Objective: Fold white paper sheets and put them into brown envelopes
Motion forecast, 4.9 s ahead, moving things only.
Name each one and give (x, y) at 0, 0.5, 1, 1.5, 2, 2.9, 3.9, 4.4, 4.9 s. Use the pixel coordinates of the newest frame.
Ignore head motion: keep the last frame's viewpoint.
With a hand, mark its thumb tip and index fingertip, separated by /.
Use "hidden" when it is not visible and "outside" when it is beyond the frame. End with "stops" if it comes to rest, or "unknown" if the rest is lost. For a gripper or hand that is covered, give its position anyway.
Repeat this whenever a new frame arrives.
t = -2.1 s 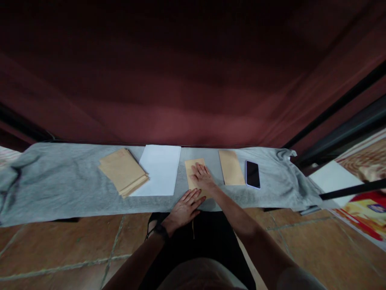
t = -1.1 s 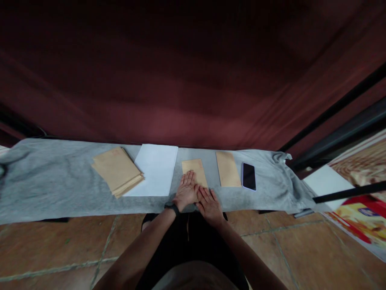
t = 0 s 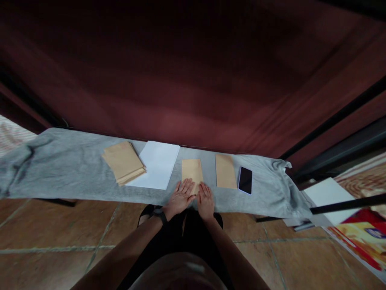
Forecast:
left hand: (193, 196)/(194, 184) (186, 198)/(195, 191) (187, 200)/(194, 192) (200, 187)/(201, 178) (205, 174)/(203, 164) (197, 191)/(201, 183) (191, 209)/(199, 196) (192, 207)/(199, 195) (191, 206)/(198, 195)
right hand: (200, 194)/(199, 185) (202, 194)/(200, 185) (199, 202)/(197, 192) (198, 206)/(196, 195) (198, 206)/(195, 194) (198, 206)/(197, 195) (203, 197)/(204, 191) (204, 191)/(203, 190) unknown

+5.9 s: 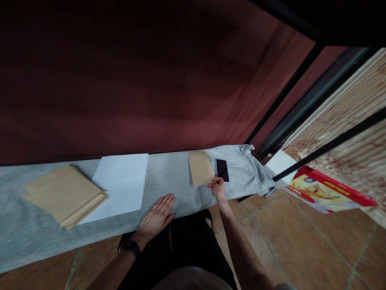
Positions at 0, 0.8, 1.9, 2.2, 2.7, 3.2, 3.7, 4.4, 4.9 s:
white paper sheet: hidden hidden (120, 184) (119, 185) (127, 182) (162, 185) (168, 184) stops
left hand: (174, 215)/(176, 199) (173, 215)/(176, 199) (138, 207)/(133, 200) (134, 210)/(138, 205) (126, 200)/(120, 208) (184, 202)/(185, 202) (188, 212)/(191, 209) (184, 201)/(186, 195) (167, 197)/(163, 186)
right hand: (212, 178)/(215, 180) (217, 177)/(215, 177) (199, 185)/(202, 181) (199, 186)/(202, 181) (199, 186)/(201, 182) (200, 187)/(199, 183) (190, 191)/(188, 187) (187, 184)/(183, 181) (170, 193)/(171, 183)

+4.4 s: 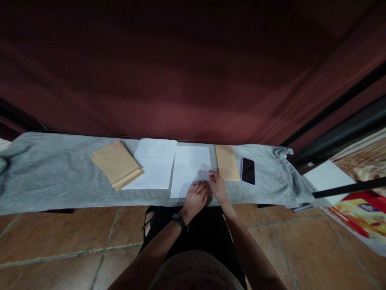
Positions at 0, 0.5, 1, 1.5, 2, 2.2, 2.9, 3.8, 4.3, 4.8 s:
left hand: (206, 192)/(208, 186) (190, 184)/(187, 173) (188, 181)/(184, 171) (190, 163)/(187, 155) (192, 157)/(191, 150) (192, 155)/(191, 148) (189, 160)/(187, 153) (185, 191)/(181, 179) (194, 198)/(192, 183) (195, 198)/(190, 183)
right hand: (210, 176)/(207, 172) (193, 181)/(194, 172) (203, 181)/(207, 172) (193, 163)/(195, 156) (196, 154)/(198, 149) (192, 153)/(194, 148) (197, 156)/(201, 150) (203, 187)/(209, 176) (197, 194)/(201, 181) (203, 191)/(206, 178)

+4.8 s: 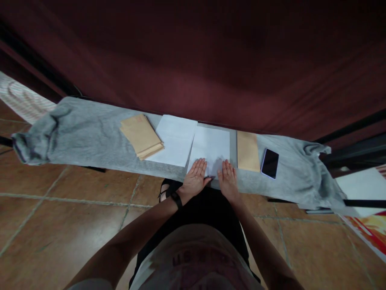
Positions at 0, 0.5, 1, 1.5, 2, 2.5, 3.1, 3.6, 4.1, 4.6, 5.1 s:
white paper sheet: (209, 151) (210, 152) (210, 151) (209, 153) (210, 154) (210, 152) (210, 152) (210, 151) (211, 164) (210, 169) (211, 168)
left hand: (210, 179)/(207, 164) (208, 170)/(208, 158) (206, 157)/(204, 147) (210, 143)/(210, 136) (209, 136)/(207, 128) (209, 157)/(210, 148) (202, 178)/(204, 167) (195, 174)/(204, 169) (194, 183)/(201, 182) (193, 192)/(203, 189) (189, 175)/(194, 165)
right hand: (218, 173)/(223, 162) (215, 167)/(218, 157) (215, 158)/(221, 150) (212, 143)/(213, 137) (216, 137)/(220, 131) (213, 155)/(215, 146) (215, 181)/(217, 169) (219, 180)/(220, 169) (229, 184)/(223, 176) (233, 193)/(223, 180) (229, 182)/(224, 178)

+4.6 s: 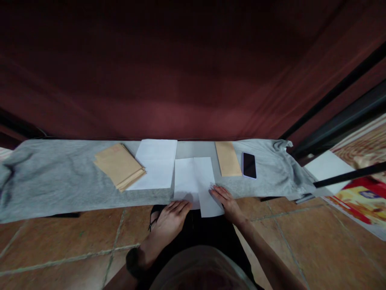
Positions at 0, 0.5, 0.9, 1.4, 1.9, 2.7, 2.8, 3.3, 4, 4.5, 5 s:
white paper sheet: (196, 184) (197, 183) (199, 173) (197, 175) stops
left hand: (182, 213)/(192, 207) (176, 196)/(179, 185) (180, 182)/(181, 179) (181, 182)/(178, 171) (190, 181)/(191, 170) (192, 177)/(188, 167) (191, 177)/(188, 167) (191, 178)/(190, 167) (193, 170)/(192, 161) (200, 192)/(200, 184) (201, 195)/(204, 185)
right hand: (223, 204)/(210, 192) (216, 193)/(212, 190) (217, 181)/(215, 182) (217, 181)/(217, 172) (203, 181)/(201, 173) (202, 180)/(207, 170) (201, 179)/(206, 169) (194, 177)/(195, 167) (196, 175)/(196, 166) (196, 177)/(193, 169) (196, 174)/(191, 166)

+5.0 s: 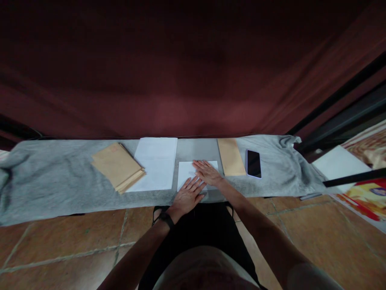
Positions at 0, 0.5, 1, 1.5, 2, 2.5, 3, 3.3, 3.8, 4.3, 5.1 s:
left hand: (203, 196)/(206, 185) (203, 196)/(204, 186) (203, 196)/(204, 185) (194, 196)/(189, 181) (209, 187)/(205, 175) (203, 179)/(197, 167) (191, 178)/(186, 167) (189, 181)/(184, 171) (187, 181)/(182, 171) (188, 175)/(186, 170) (185, 174)/(183, 162)
right hand: (197, 173)/(193, 165) (196, 172)/(198, 163) (204, 183)/(208, 172) (209, 189)/(215, 176) (211, 189)/(215, 177) (209, 189)/(215, 177) (208, 185)/(212, 174) (195, 185)/(198, 173) (203, 187)/(207, 175) (199, 188)/(201, 175) (202, 190)/(200, 191)

